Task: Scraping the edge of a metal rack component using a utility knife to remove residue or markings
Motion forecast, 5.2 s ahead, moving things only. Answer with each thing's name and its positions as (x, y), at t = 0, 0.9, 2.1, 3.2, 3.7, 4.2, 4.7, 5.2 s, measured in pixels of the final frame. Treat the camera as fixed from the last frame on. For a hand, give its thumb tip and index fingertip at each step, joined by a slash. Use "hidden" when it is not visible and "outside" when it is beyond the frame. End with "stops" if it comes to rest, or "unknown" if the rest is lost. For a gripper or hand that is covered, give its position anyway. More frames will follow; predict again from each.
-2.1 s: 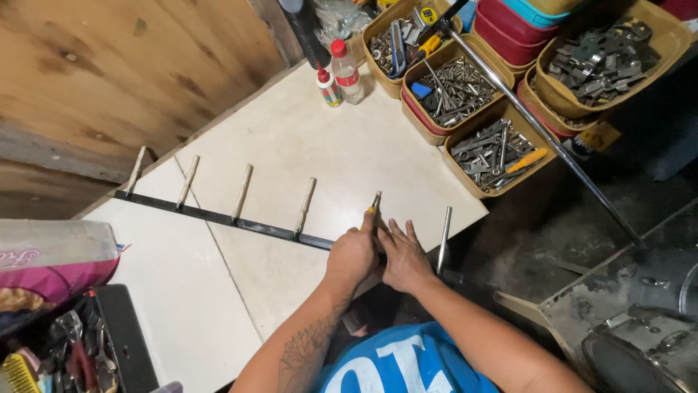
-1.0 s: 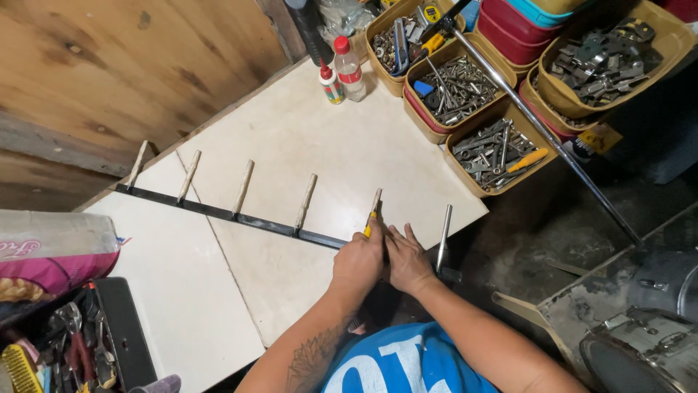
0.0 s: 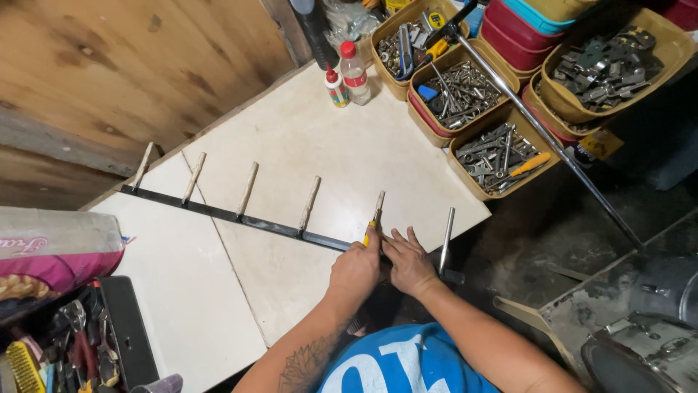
yellow utility knife: (369, 235) (365, 245) (361, 244) (360, 255) (359, 267) (357, 271) (349, 262) (355, 267)
left hand: (369, 259)/(370, 229) (366, 269)/(364, 239) (363, 272)/(359, 248) (361, 290)/(358, 259) (355, 295)/(356, 257) (351, 303)/(354, 262) (349, 292)/(347, 262) (356, 294)/(353, 263)
right hand: (396, 259)/(377, 241) (389, 258)/(372, 252) (374, 262)/(363, 254) (373, 264)/(368, 258) (380, 263)/(362, 256) (383, 263)/(360, 261) (378, 262)/(377, 252) (376, 263)/(373, 247)

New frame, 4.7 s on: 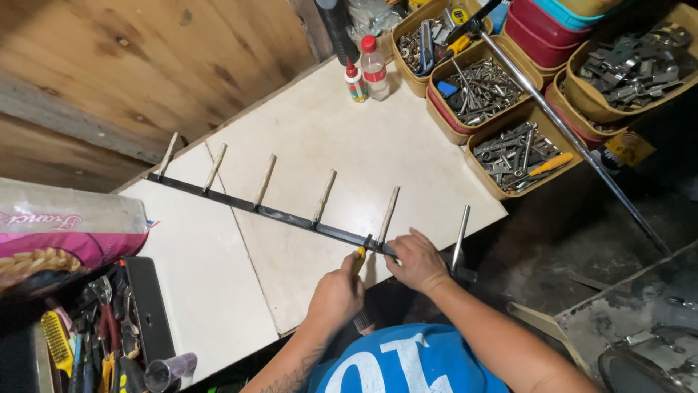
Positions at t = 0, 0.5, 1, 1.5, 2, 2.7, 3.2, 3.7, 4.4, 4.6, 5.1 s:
yellow utility knife: (360, 253) (366, 259) (366, 269) (365, 258) (369, 258) (366, 265) (366, 264) (367, 255) (361, 257) stops
left hand: (358, 282)/(357, 253) (365, 286)/(363, 255) (363, 323)/(372, 264) (364, 282)/(363, 256) (364, 286)/(368, 258) (363, 320)/(370, 261) (365, 302)/(370, 260) (363, 282)/(368, 252) (362, 279)/(358, 257) (360, 288)/(363, 258) (356, 283)/(366, 257)

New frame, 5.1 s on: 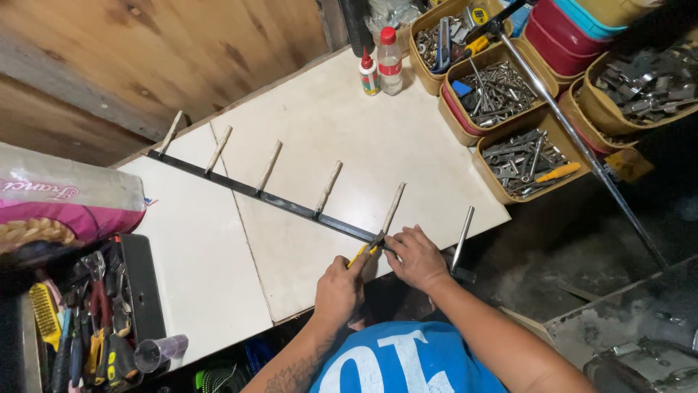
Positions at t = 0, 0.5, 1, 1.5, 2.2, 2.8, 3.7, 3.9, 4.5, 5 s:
yellow utility knife: (363, 254) (370, 247) (367, 248) (372, 237) (375, 229) (375, 229) (373, 226) (372, 228) (373, 230) (370, 235)
left hand: (355, 276)/(366, 251) (360, 271)/(365, 248) (374, 261)/(368, 244) (370, 253)/(366, 236) (373, 244)/(368, 227) (371, 245)/(367, 228) (370, 243)/(367, 227) (370, 243)/(367, 227) (369, 245)/(366, 231) (367, 253)/(364, 239)
right hand: (389, 251)/(385, 238) (386, 251)/(386, 246) (386, 251)/(388, 246) (385, 252)/(388, 227) (384, 253)/(389, 221) (385, 251)/(383, 221) (382, 250)/(373, 230) (383, 250)/(373, 230) (383, 250)/(372, 232) (384, 251)/(368, 236)

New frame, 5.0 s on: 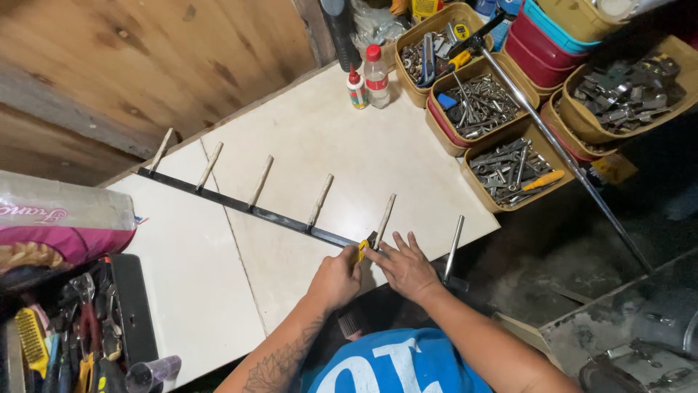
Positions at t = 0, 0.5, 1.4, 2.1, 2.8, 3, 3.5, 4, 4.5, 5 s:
yellow utility knife: (363, 249) (363, 255) (356, 261) (357, 247) (362, 257) (360, 256) (360, 247) (357, 254) (361, 251) (354, 252)
left hand: (361, 267)/(357, 252) (360, 274)/(358, 262) (345, 291)/(359, 260) (360, 263)/(359, 244) (354, 279)/(360, 261) (351, 275)/(360, 261) (347, 267)/(355, 249) (348, 270)/(356, 256) (353, 266)/(360, 250) (352, 265)/(353, 247)
right hand: (378, 264)/(362, 249) (380, 267)/(361, 256) (385, 267)/(370, 257) (383, 262)/(381, 254) stops

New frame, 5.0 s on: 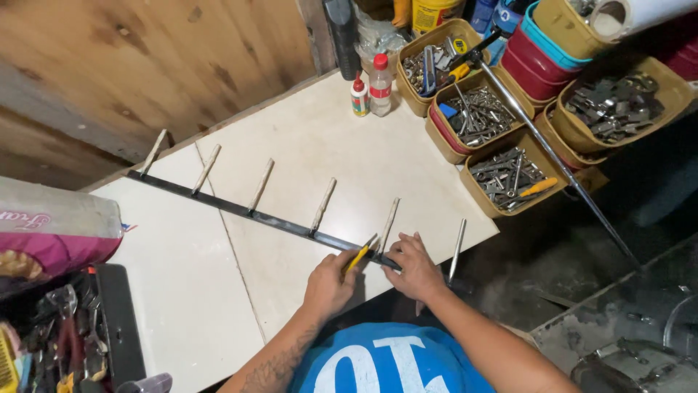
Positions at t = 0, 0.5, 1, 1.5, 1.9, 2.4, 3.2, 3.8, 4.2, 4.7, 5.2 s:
yellow utility knife: (359, 258) (361, 266) (359, 263) (357, 263) (359, 266) (361, 264) (379, 241) (364, 249) stops
left hand: (357, 271)/(357, 253) (352, 282)/(357, 262) (349, 284)/(357, 268) (351, 277)/(354, 260) (353, 280)/(357, 262) (356, 275)/(358, 261) (371, 263)/(373, 244) (360, 260)/(358, 247) (361, 259)/(358, 247) (364, 258)/(361, 248) (366, 264)/(362, 256)
right hand: (384, 267)/(386, 256) (380, 270)/(381, 259) (380, 270)/(379, 260) (380, 271)/(380, 249) (379, 271)/(380, 251) (379, 271)/(382, 250) (379, 271)/(382, 250) (379, 272)/(381, 240) (378, 271)/(380, 243) (377, 270)/(379, 244) (377, 270)/(377, 262)

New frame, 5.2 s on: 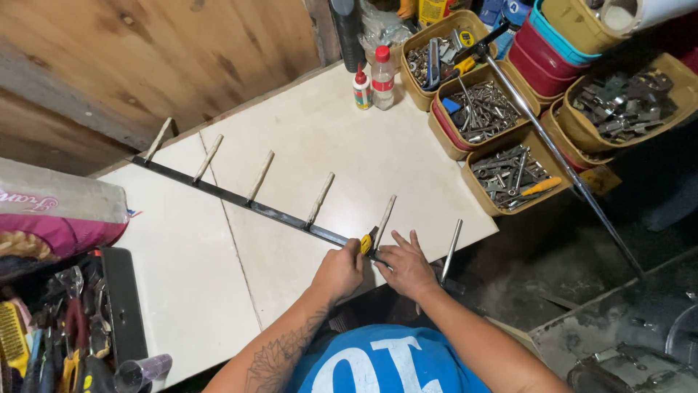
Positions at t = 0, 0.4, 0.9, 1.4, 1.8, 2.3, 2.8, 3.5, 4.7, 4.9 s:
yellow utility knife: (365, 243) (364, 249) (361, 255) (355, 261) (352, 260) (353, 261) (350, 260) (346, 256) stops
left hand: (363, 257)/(360, 249) (361, 263)/(359, 255) (358, 269)/(354, 262) (349, 270)/(347, 262) (348, 267)/(349, 258) (350, 269)/(351, 259) (349, 268)/(350, 257) (339, 259)/(344, 251) (335, 258)/(340, 249) (335, 255)/(340, 246)

